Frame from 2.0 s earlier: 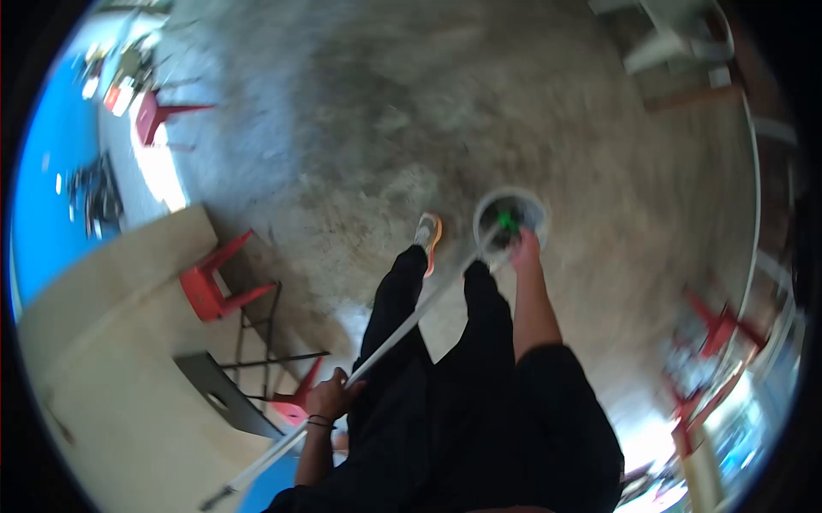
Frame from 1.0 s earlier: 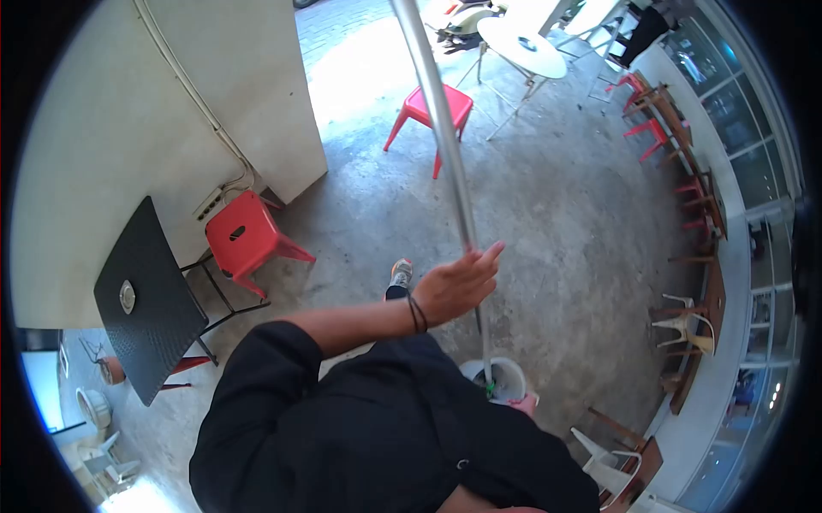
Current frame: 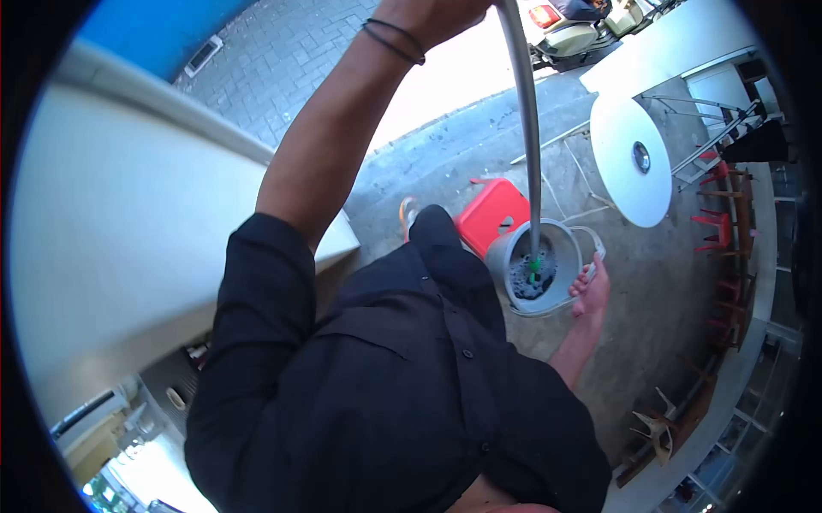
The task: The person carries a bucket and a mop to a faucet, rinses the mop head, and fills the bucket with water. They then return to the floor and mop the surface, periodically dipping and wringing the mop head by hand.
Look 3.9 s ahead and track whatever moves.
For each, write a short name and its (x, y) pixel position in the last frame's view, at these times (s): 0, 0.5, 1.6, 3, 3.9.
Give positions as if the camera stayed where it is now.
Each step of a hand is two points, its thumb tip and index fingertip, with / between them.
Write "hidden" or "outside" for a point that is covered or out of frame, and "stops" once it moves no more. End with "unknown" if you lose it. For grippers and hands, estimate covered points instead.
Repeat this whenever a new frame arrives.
mop with green head and metal handle: (533, 167) outside outside outside outside
light gray plastic bucket: (536, 267) (525, 64) outside outside outside
right hand: (597, 255)/(587, 270) (553, 52)/(556, 65) outside outside outside

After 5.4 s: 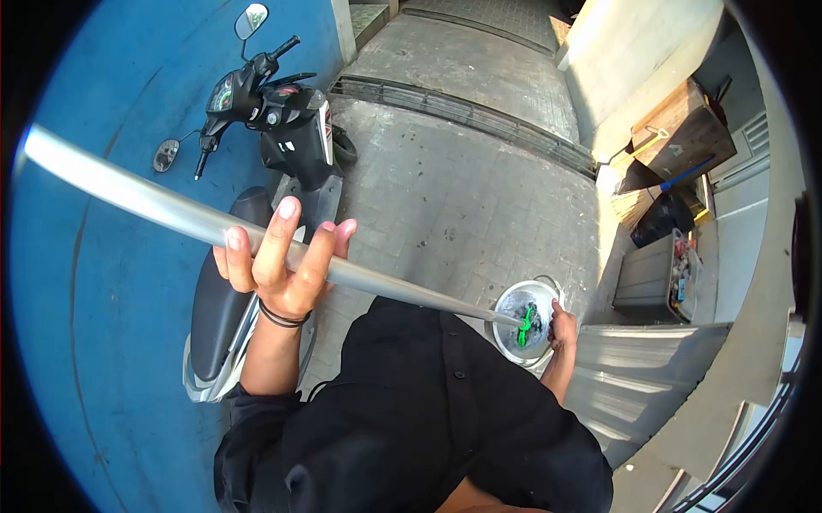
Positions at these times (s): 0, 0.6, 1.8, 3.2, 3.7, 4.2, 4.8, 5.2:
mop with green head and metal handle: (405, 292) outside outside hidden hidden outside outside (236, 10)
light gray plastic bucket: (527, 322) (527, 77) outside hidden hidden outside outside (242, 7)
left hand: (348, 221)/(326, 230) outside outside unknown
right hand: (556, 299)/(552, 317) (550, 66)/(552, 73) outside unknown

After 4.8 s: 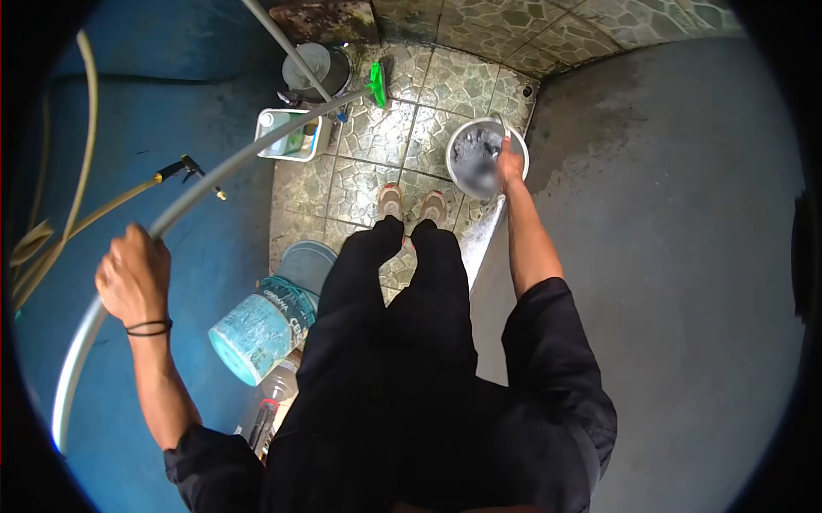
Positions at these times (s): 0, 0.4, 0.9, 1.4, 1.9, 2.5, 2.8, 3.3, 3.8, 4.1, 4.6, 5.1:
mop with green head and metal handle: (263, 142) (362, 160) (399, 135) (399, 131) (401, 126) (402, 124) (404, 125) (405, 123) (405, 127) stops
light gray plastic bucket: (484, 159) (461, 122) (467, 127) (478, 121) (497, 127) (503, 118) (503, 114) (499, 114) (510, 109) (516, 100) (500, 91) (486, 123)
left hand: (145, 239)/(138, 247) (312, 274)/(303, 275) (396, 166)/(392, 164) (397, 146)/(394, 148) (400, 151)/(394, 151) (400, 150)/(395, 149) (400, 155)/(395, 150) (400, 156)/(394, 151) (400, 157)/(394, 152) (400, 158)/(395, 153) (400, 155)/(394, 153) (395, 162)/(391, 157)
right hand: (508, 138)/(497, 155) (484, 103)/(478, 114) (498, 130)/(518, 137) (498, 136)/(502, 137) (529, 126)/(522, 124) (537, 117)/(532, 114) (538, 108)/(532, 109) (526, 93)/(533, 106) (550, 96)/(548, 112) (560, 102)/(555, 117) (527, 103)/(526, 106) (479, 154)/(483, 150)

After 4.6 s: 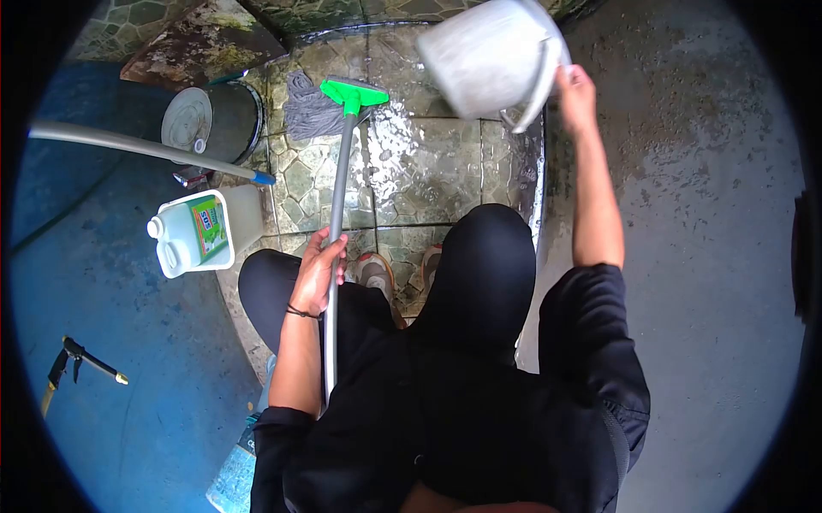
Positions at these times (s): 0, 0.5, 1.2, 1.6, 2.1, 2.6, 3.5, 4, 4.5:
mop with green head and metal handle: (340, 183) (329, 187) hidden hidden (372, 191) (250, 284) (368, 198) (389, 188) (391, 204)
light gray plastic bucket: (493, 58) (488, 120) (521, 165) stops
left hand: (345, 237)/(337, 231) (337, 261)/(327, 251) unknown
right hand: (556, 64)/(552, 71) (492, 180)/(500, 171) unknown

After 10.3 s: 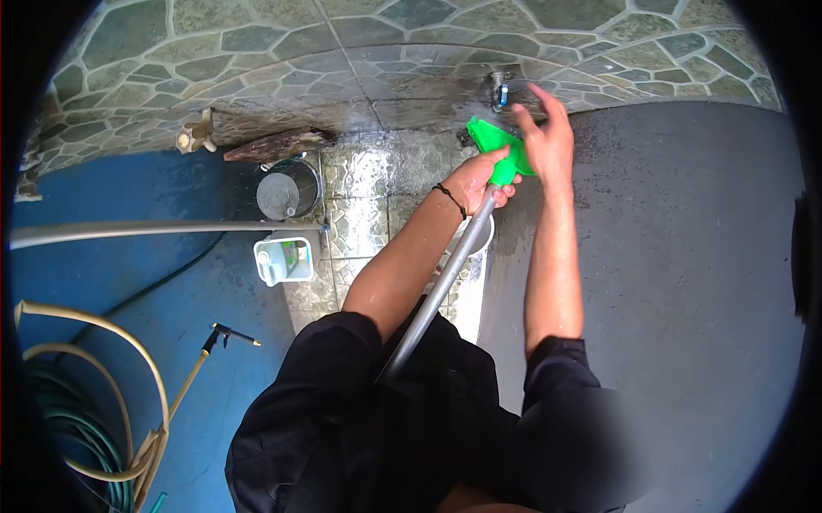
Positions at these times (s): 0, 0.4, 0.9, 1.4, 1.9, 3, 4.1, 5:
mop with green head and metal handle: (489, 201) (466, 197) (449, 224) (442, 280) (401, 280) (392, 258) (396, 241) (391, 241)
left hand: (507, 146)/(514, 165) (483, 137)/(494, 157) (469, 165)/(480, 188) (440, 258)/(451, 271) (388, 228)/(409, 226) (412, 193)/(405, 184) (421, 178)/(414, 181) (411, 165)/(415, 175)
right hand: (524, 104)/(532, 90) (489, 108)/(503, 88) (537, 176)/(485, 185) (473, 223)/(436, 214) (413, 247)/(399, 232) (393, 231)/(387, 229) (403, 211)/(394, 208) (400, 211)/(392, 209)

